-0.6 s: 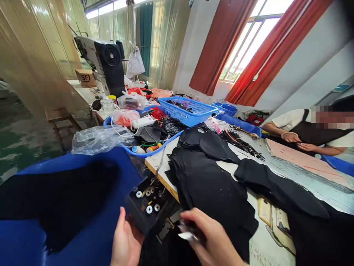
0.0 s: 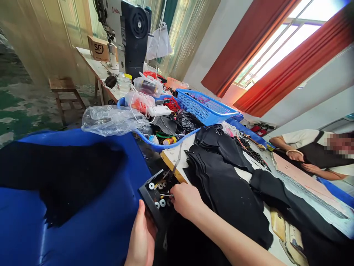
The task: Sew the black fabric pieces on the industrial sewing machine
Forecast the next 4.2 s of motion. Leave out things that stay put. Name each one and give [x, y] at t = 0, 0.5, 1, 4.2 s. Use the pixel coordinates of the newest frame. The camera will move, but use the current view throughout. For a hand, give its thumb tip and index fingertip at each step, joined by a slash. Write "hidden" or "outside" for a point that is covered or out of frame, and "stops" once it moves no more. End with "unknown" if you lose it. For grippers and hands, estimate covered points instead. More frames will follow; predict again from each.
blue-handled thread snips: [166, 195] [168, 195] [182, 184] hidden
right hand: [176, 199]/[173, 199] [179, 195]/[174, 196] [178, 189]/[179, 192] outside

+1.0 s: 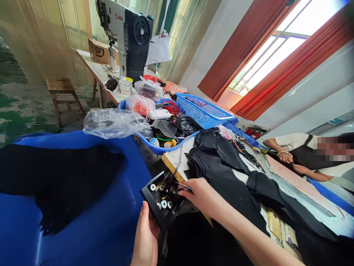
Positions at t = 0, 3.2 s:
right hand: [180, 192]/[181, 194] outside

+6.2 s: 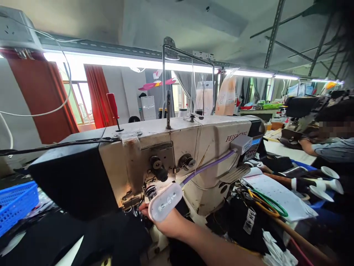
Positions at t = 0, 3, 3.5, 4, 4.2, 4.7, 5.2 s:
blue-handled thread snips: hidden hidden hidden hidden [154, 262] [137, 261] hidden
black fabric piece: [119, 238] [119, 238] [113, 240] [108, 242] [118, 259] outside [120, 255]
right hand: [143, 211]/[144, 213] [263, 179]/[255, 163] [262, 134]/[253, 147] unknown

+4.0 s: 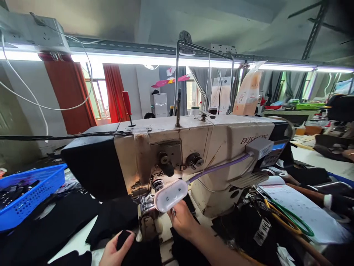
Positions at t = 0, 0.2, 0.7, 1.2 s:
blue-handled thread snips: hidden [156, 248] [141, 244] hidden
black fabric piece: [117, 223] [125, 239] [125, 249] [127, 236]
left hand: [134, 230]/[135, 234] [132, 235]/[134, 235] [128, 241]/[130, 240] [136, 229]/[139, 235]

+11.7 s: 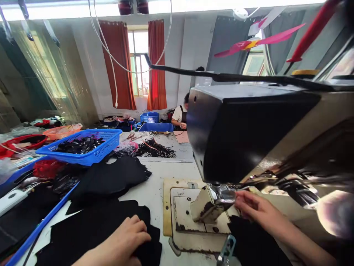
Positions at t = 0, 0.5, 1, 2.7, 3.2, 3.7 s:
stack of black fabric pieces: [94, 231] [109, 236] [162, 239] hidden hidden hidden
black fabric piece: hidden hidden hidden [154, 247] [204, 261] [223, 265]
left hand: [139, 253]/[145, 239] [133, 254]/[138, 248] [159, 210]/[160, 201] [159, 226]/[160, 223] [200, 216]/[201, 226] [228, 241]/[211, 232]
right hand: [237, 205]/[234, 204] [264, 255]/[256, 251] outside unknown

